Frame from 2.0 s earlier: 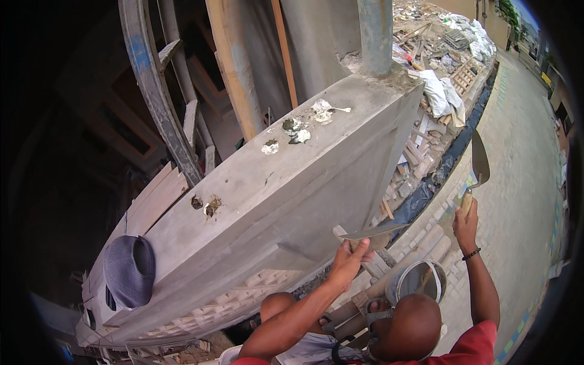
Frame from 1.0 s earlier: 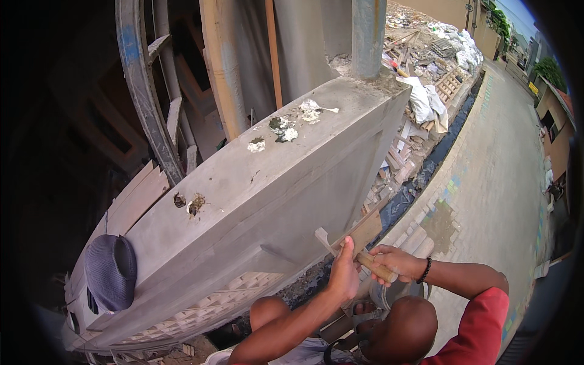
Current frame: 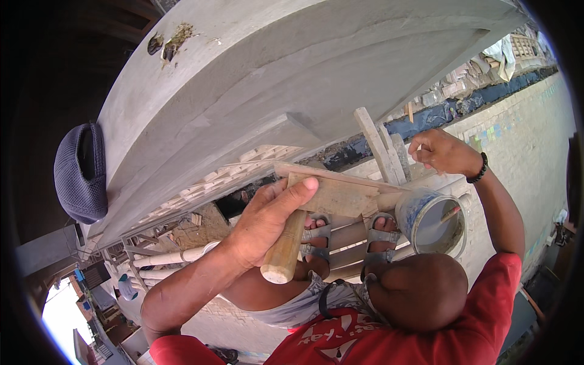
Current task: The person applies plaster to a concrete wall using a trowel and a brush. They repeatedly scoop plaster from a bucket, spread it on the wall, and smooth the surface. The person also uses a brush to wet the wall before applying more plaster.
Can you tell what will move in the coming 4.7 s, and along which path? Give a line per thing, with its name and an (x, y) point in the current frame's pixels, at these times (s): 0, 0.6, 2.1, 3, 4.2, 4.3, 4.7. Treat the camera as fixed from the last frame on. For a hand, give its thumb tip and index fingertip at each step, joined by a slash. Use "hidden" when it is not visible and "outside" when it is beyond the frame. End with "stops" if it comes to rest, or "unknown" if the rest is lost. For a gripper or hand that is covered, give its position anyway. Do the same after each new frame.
steel trowel with wooden handle: (288, 235) (310, 220) (371, 193) (378, 185) (380, 188) stops
flat wooden plastering float: (336, 193) (348, 211) (411, 167) (416, 161) (421, 167) (424, 171) (422, 166)
paintbrush with red-tipped handle: (444, 220) (454, 229) hidden hidden hidden hidden hidden
left hand: (313, 178)/(319, 193) (322, 189)/(322, 197) (391, 154)/(396, 161) (403, 149)/(404, 152) (410, 154)/(407, 157) (411, 157)/(407, 160) (411, 154)/(409, 155)
right hand: (423, 156)/(419, 156) (464, 228)/(462, 233) unknown

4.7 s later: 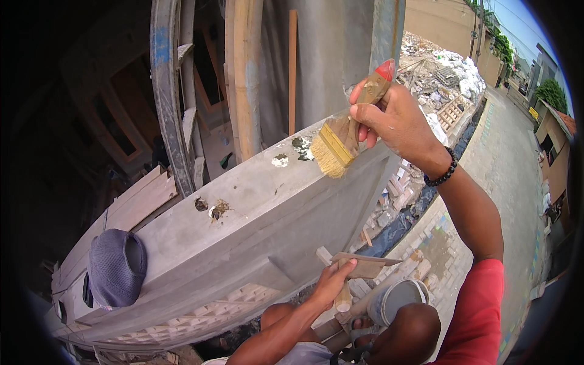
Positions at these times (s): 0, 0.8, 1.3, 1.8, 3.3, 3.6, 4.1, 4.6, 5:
steel trowel with wooden handle: (343, 290) (341, 291) (340, 290) (332, 289) (324, 291) stops
flat wooden plastering float: (365, 266) (365, 268) (364, 268) (354, 268) (346, 272) stops
paintbrush with red-tipped handle: (349, 128) (408, 108) (426, 102) (431, 86) (403, 87) (403, 87) (401, 84) (431, 87) (413, 91)
left hand: (354, 260)/(356, 263) (353, 262)/(355, 265) (350, 262)/(353, 265) (341, 262)/(343, 265) (335, 266)/(335, 270) (338, 266)/(338, 270) stops
right hand: (359, 108)/(357, 109) (404, 93)/(407, 94) (422, 89)/(424, 86) (430, 84)/(431, 79) (408, 75)/(409, 75) (409, 73)/(409, 71) (408, 76)/(406, 71) (434, 86)/(435, 82) (424, 81)/(423, 81)

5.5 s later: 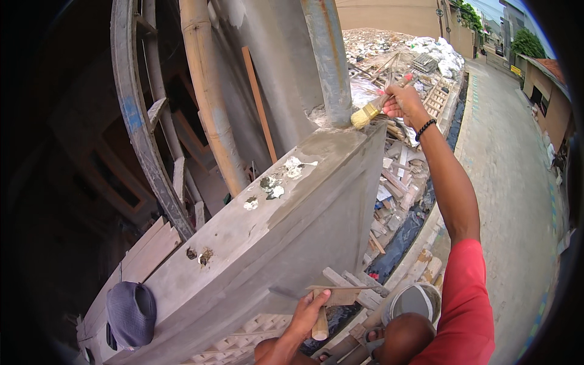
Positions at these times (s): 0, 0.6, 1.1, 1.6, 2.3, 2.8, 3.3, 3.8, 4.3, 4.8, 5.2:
steel trowel with wooden handle: (319, 317) (321, 317) (327, 314) (342, 312) (339, 313) (338, 313) stops
flat wooden plastering float: (339, 295) (342, 296) (348, 293) (362, 288) (359, 289) (359, 290) (359, 286) (357, 287) stops
paintbrush with red-tipped handle: (378, 105) (370, 85) (389, 82) (327, 110) (302, 112) (383, 98) (378, 106) (375, 94) (377, 89) (387, 86) (376, 107)
left hand: (329, 290)/(332, 293) (330, 290)/(332, 293) (336, 289)/(340, 291) (349, 286)/(353, 286) (346, 286)/(352, 286) (345, 287)/(351, 287) (346, 283)/(351, 283) stops
right hand: (388, 88)/(388, 93) (377, 80)/(378, 76) (393, 77)/(396, 73) (324, 105)/(324, 99) (301, 106)/(300, 103) (382, 102)/(381, 97) (386, 101)/(384, 97) (382, 87)/(382, 82) (384, 86)/(384, 81) (388, 86)/(390, 81) (389, 94)/(390, 89)

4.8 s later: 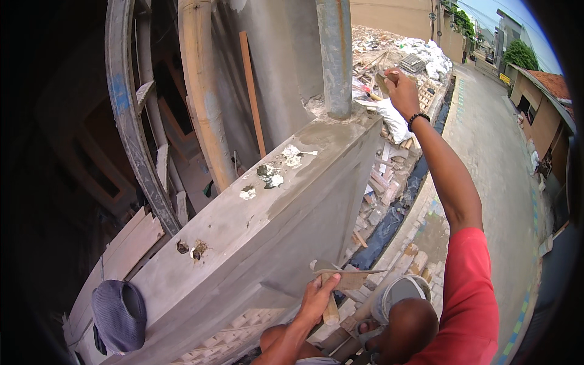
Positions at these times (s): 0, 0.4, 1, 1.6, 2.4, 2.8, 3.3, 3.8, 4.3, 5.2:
steel trowel with wooden handle: (329, 301) (329, 304) (330, 307) (323, 305) (320, 304) (315, 305) (312, 308) (312, 311) (313, 310) (317, 310)
flat wooden plastering float: (348, 278) (347, 278) (348, 281) (342, 281) (337, 282) (331, 284) (328, 288) (328, 292) (329, 292) (334, 288)
paintbrush with red-tipped handle: (384, 82) (371, 102) (374, 101) (373, 102) (411, 100) (385, 136) (374, 99) (378, 94) (372, 83) (383, 93)
left hand: (337, 275)/(339, 277) (338, 276)/(340, 276) (336, 278)/(339, 278) (332, 277)/(335, 279) (326, 278)/(326, 279) (322, 280)/(320, 282) (320, 283)/(317, 285) (320, 288)/(317, 291) (319, 289)/(316, 292) (325, 284)/(323, 287)
right hand: (385, 82)/(387, 78) (386, 90)/(387, 86) (384, 94)/(383, 88) (386, 92)/(386, 87) (421, 100)/(421, 95) (404, 138)/(404, 133) (386, 89)/(384, 89) (384, 86)/(384, 90) (375, 76)/(377, 80) (388, 85)/(387, 82)

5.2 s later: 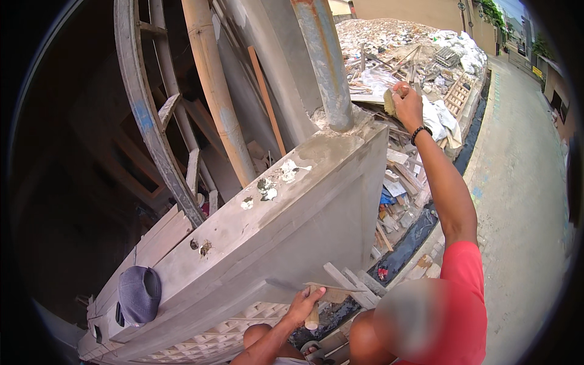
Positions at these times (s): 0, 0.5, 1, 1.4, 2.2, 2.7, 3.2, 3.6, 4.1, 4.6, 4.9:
steel trowel with wooden handle: (312, 311) (309, 306) (316, 299) (351, 287) (403, 122) (379, 98) (383, 95) (376, 103) (374, 108) (383, 113) (389, 105)
flat wooden plastering float: (332, 293) (326, 287) (330, 279) (364, 268) (324, 268) (321, 266) (327, 269) (327, 270) (331, 270) (336, 266) (339, 263)
paintbrush with red-tipped handle: (392, 99) (435, 230) (416, 306) stops
left hand: (323, 288)/(324, 291) (314, 283)/(319, 288) (313, 275)/(323, 281) (349, 265)/(355, 263) (309, 268)/(312, 262) (306, 267)/(309, 264) (314, 268)/(317, 266) (315, 268)/(319, 267) (319, 267)/(323, 266) (324, 264)/(327, 263) (326, 262)/(330, 261)
right hand: (398, 90)/(398, 87) (451, 213)/(453, 208) (429, 295)/(433, 287) (365, 290)/(365, 286) (409, 135)/(411, 120) (373, 113)/(379, 99) (376, 112)/(382, 99) (380, 110)/(383, 100) (384, 111)/(386, 101) (391, 117)/(393, 108) (389, 120)/(393, 109)

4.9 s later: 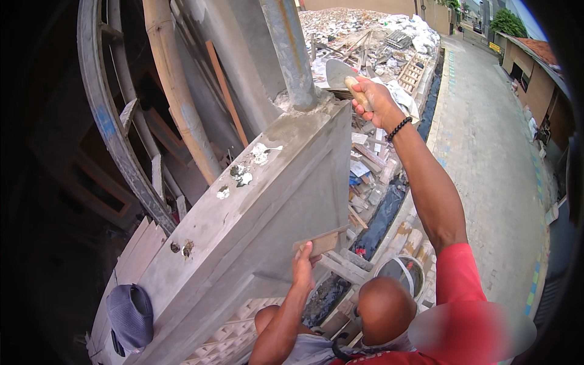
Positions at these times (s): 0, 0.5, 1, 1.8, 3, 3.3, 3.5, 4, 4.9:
steel trowel with wooden handle: (348, 81) (346, 90) (333, 93) (341, 89) (326, 87) (349, 76) (371, 65) (344, 77) (335, 91)
left hand: (308, 243)/(311, 243) (312, 240)/(316, 240) (316, 238)/(320, 237) (317, 238)/(322, 238) (316, 240)/(319, 239) stops
right hand: (350, 94)/(351, 85) (352, 91)/(352, 87) (346, 92)/(347, 89) (350, 89)/(352, 91) (335, 78)/(338, 81) (356, 76)/(356, 79) (379, 70)/(377, 66) (339, 85)/(341, 86) (344, 85)/(347, 88)

